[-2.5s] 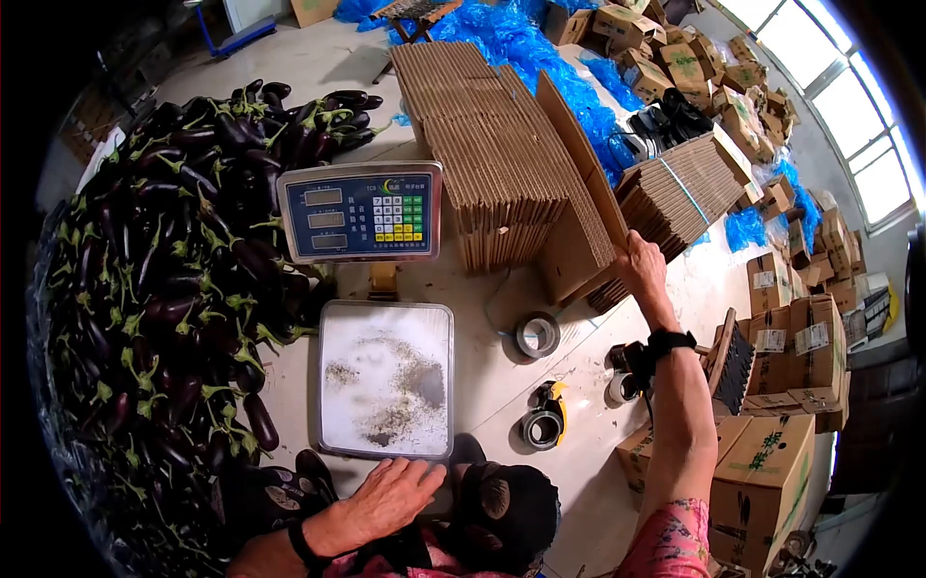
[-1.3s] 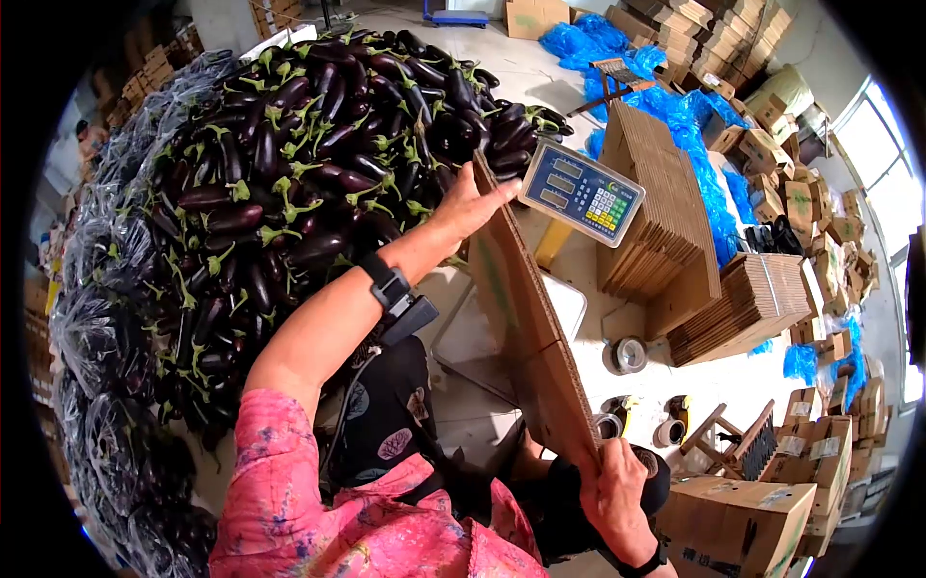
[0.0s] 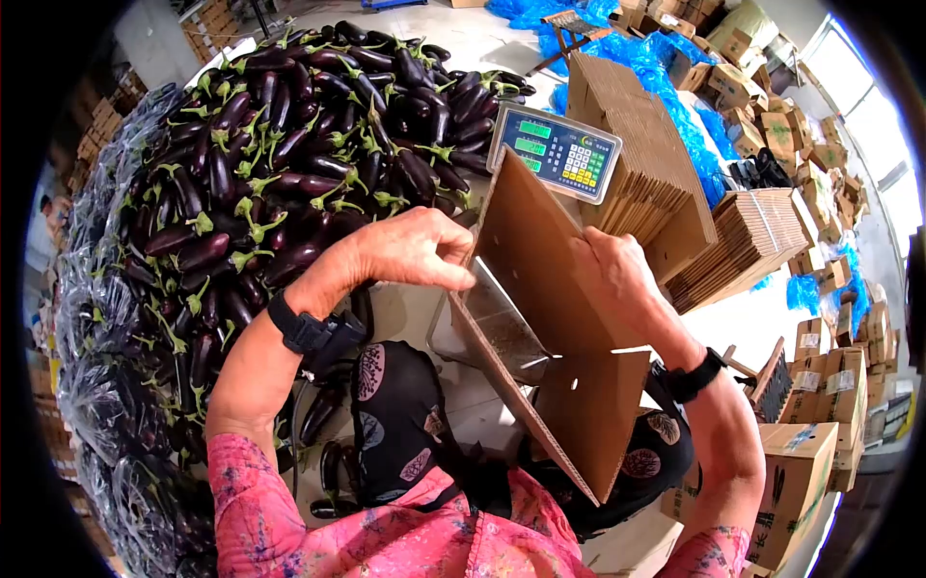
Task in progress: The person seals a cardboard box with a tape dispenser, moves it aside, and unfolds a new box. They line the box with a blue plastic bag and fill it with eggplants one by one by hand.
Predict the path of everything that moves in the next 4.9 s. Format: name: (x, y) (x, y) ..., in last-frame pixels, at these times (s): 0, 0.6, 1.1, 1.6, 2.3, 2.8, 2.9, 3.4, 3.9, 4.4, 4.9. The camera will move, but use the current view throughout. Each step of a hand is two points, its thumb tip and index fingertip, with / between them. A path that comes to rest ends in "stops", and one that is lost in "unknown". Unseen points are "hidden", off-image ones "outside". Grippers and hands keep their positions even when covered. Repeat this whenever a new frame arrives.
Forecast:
cardboard box: (550, 325) (525, 322) (534, 310) (527, 307) (510, 307) (515, 310) (513, 311) (497, 308) (493, 331) (516, 315) (522, 313)
yellow tape dispenser: (633, 369) (633, 369) (633, 369) (633, 369) (633, 369) (633, 369) (633, 369) (633, 369) (620, 376) (700, 294) (625, 233)
left hand: (464, 284)/(431, 267) (485, 284)/(447, 269) (490, 274)/(472, 288) (442, 235)/(453, 203) (435, 192)/(457, 200) (495, 210)/(488, 208) (492, 207)/(486, 205) (498, 206)/(489, 212) (503, 208)/(494, 213) (494, 207)/(489, 210) (488, 209)/(484, 208)
right hand: (579, 247)/(594, 256) (570, 230)/(581, 236) (630, 316)/(629, 299) (530, 314)/(509, 270) (537, 352)/(564, 282) (536, 355)/(547, 287) (547, 353)/(552, 284) (657, 390)/(662, 390) (620, 386)/(632, 385) (702, 319)/(694, 287) (607, 277)/(626, 240)

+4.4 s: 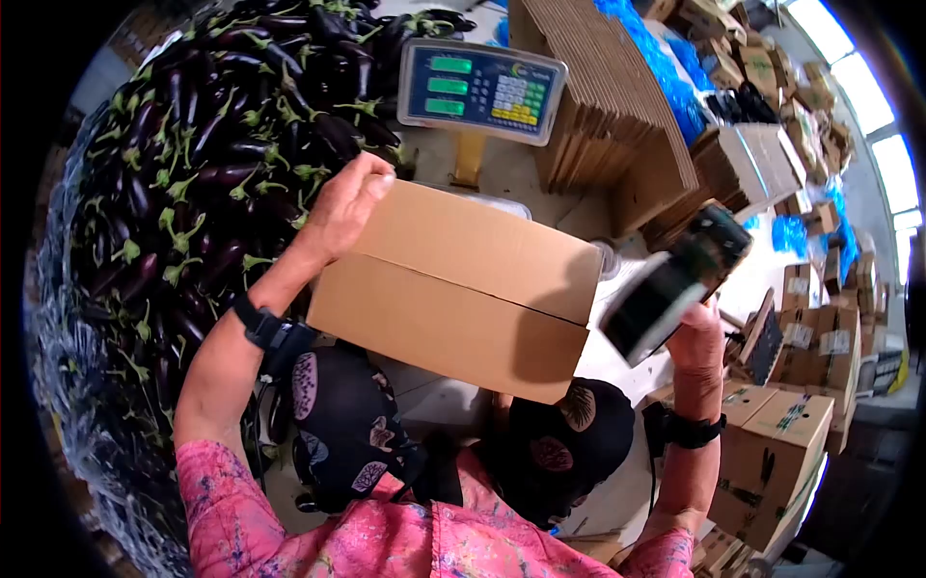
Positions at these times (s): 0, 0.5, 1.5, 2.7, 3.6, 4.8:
cardboard box: (456, 286) (462, 284) (468, 292) (468, 292) (468, 292) (426, 293)
yellow tape dispenser: (677, 282) (467, 224) (301, 256) (278, 249) (316, 247) (346, 245)
left hand: (385, 176)/(386, 178) (379, 180)/(379, 177) (339, 212)/(380, 229) (280, 216)/(288, 235) (337, 242)/(340, 247) (356, 174)/(373, 165)
right hand: (680, 306)/(670, 256) (521, 281)/(555, 213) (415, 292)/(445, 222) (395, 295)/(404, 227) (416, 293)/(423, 230) (418, 289)/(433, 229)

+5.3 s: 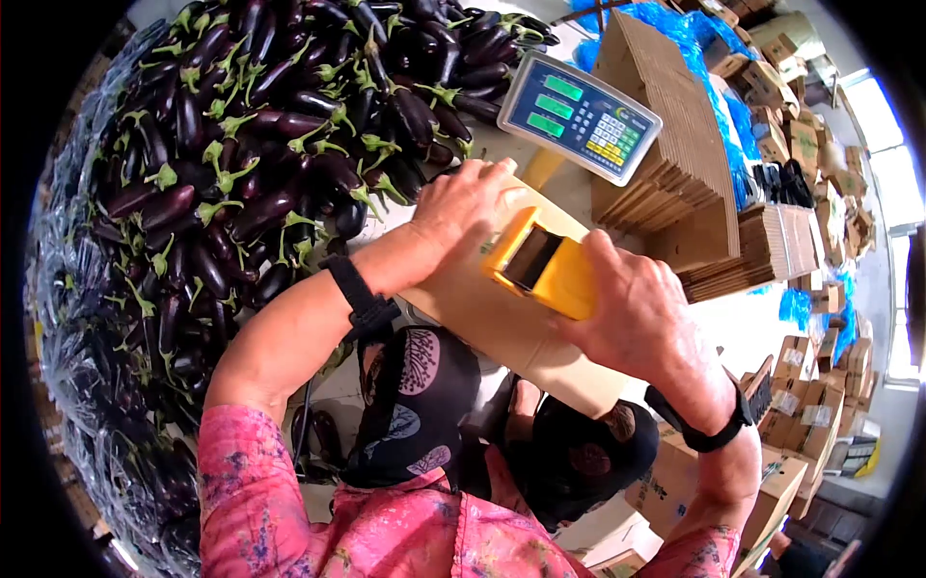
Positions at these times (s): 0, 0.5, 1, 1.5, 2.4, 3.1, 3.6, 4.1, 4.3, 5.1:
cardboard box: (506, 296) (536, 300) (546, 305) (543, 307) (542, 300) (501, 267) (599, 327) (509, 288) (513, 291) (472, 280)
yellow tape dispenser: (547, 267) (649, 373) (618, 368) (612, 387) (636, 381) stops
left hand: (501, 204)/(508, 176) (515, 193)/(513, 163) (525, 191)/(520, 165) (527, 193)/(524, 167) (526, 187)/(516, 162) (458, 147)/(455, 132) (440, 157)/(432, 147) (477, 215)/(455, 195) (469, 216)/(454, 208) (416, 244)/(424, 253)
right hand: (572, 317)/(607, 269) (658, 407)/(687, 379) (617, 385)/(640, 362) (620, 407)/(641, 394) (649, 333)/(651, 317) (592, 287)/(568, 288) (716, 320)/(703, 294) (523, 352)/(558, 314) (575, 288)/(589, 277) (564, 296)/(562, 297)

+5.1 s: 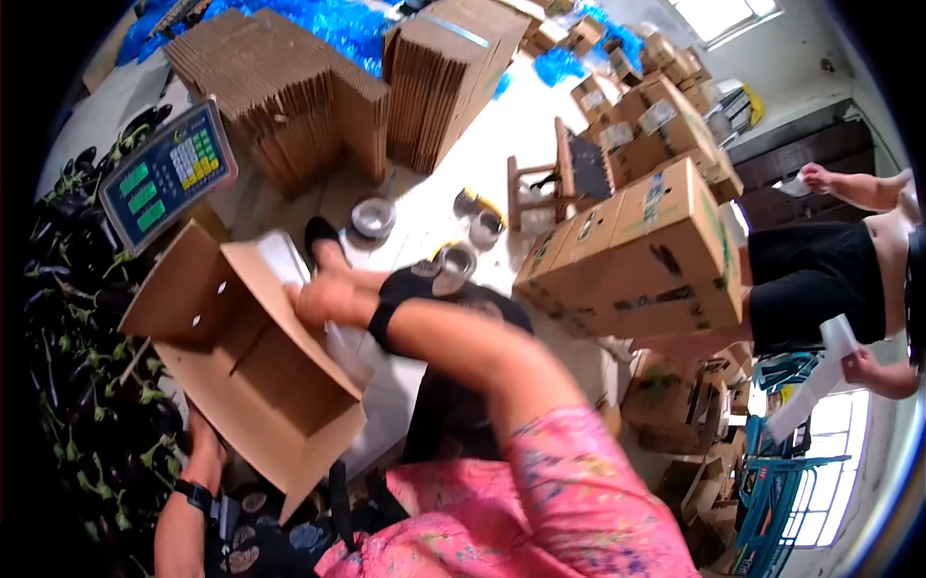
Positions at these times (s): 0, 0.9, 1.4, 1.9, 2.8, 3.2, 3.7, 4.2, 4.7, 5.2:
bundle of blue plastic bags: hidden (507, 436) (522, 377) (527, 391) stops
blue plastic liner bag: hidden hidden (541, 474) (537, 476) (646, 415) (337, 438) (186, 538) hidden (139, 539) (137, 550)
left hand: (191, 389)/(206, 383) (201, 360)/(202, 341) (227, 369)/(228, 355) (240, 372)/(241, 358) (382, 296)/(401, 276) (164, 356)/(172, 343) (232, 378)/(244, 362) (160, 428)/(170, 406) (166, 440)/(153, 397) (115, 445)/(119, 401)
right hand: (293, 298)/(301, 297) (514, 454)/(509, 445) (552, 374)/(549, 366) (510, 449)/(514, 444) (590, 340)/(569, 315) (494, 318)/(493, 313) (257, 410)/(257, 358) (218, 497)/(210, 436) (172, 440)/(161, 408) (214, 470)/(216, 469)

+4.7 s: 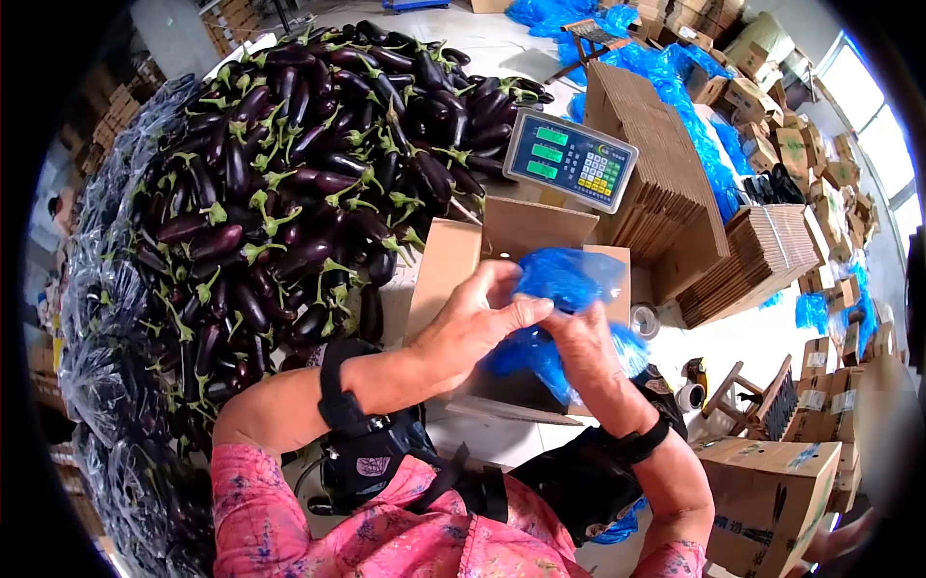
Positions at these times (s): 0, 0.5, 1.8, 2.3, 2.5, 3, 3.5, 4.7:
blue plastic liner bag: (557, 311) (529, 308) (524, 248) (529, 247) (527, 247) (533, 230) (533, 295) (484, 339)
left hand: (537, 298)/(523, 268) (487, 250)/(512, 240) (443, 202)/(434, 213) (452, 207)/(439, 217) (416, 229)/(410, 232) (473, 250)/(478, 242) (457, 368)/(466, 356) (386, 357)/(395, 344)
right hand: (526, 302)/(530, 280) (527, 346)/(517, 347) (666, 241)/(658, 247) (628, 256)/(631, 266) (658, 282)/(660, 283) (543, 284)/(544, 234) (576, 387)/(569, 373) (508, 474)/(497, 464)

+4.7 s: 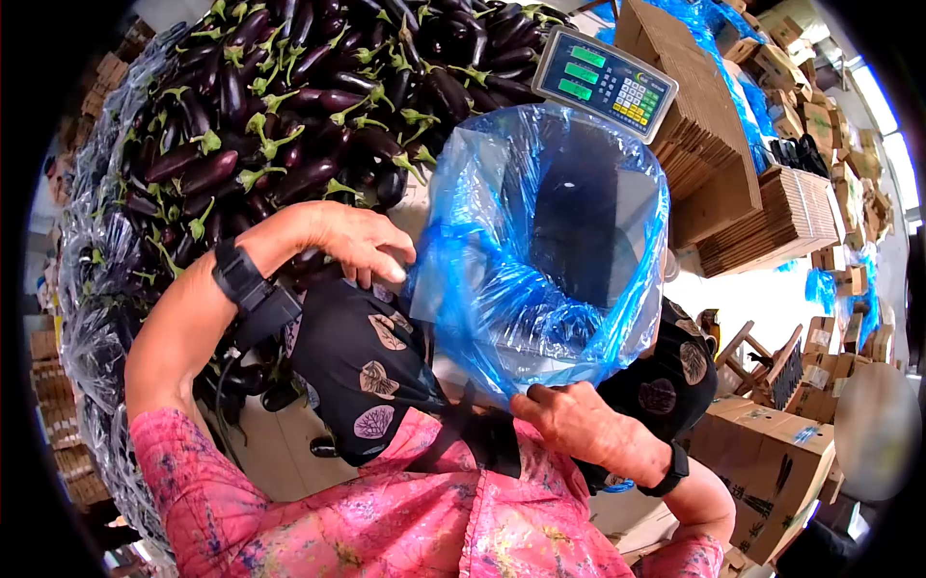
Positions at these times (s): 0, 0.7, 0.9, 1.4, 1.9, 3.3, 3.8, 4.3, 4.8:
cardboard box: (543, 253) (543, 253) (543, 253) (543, 253) (548, 251) (539, 271) (539, 247) (548, 230) (548, 230)
blue plastic liner bag: (538, 253) (523, 241) (524, 239) (520, 244) (550, 250) (543, 271) (532, 244) (558, 246) (568, 249)
left hand: (402, 279)/(411, 265) (383, 270)/(378, 274) (420, 226)/(423, 236) (393, 241)/(403, 235) (428, 226)/(441, 212) (449, 243)/(465, 241) (443, 249)/(449, 256) (303, 277)/(283, 266) (285, 257)/(289, 252)
right hand: (535, 416)/(525, 405) (525, 408)/(521, 392) (524, 410)/(519, 400) (581, 403)/(577, 389) (656, 346)/(647, 341) (552, 253)/(550, 239) (507, 296)/(492, 272) (529, 293)/(523, 278) (523, 282)/(525, 277)

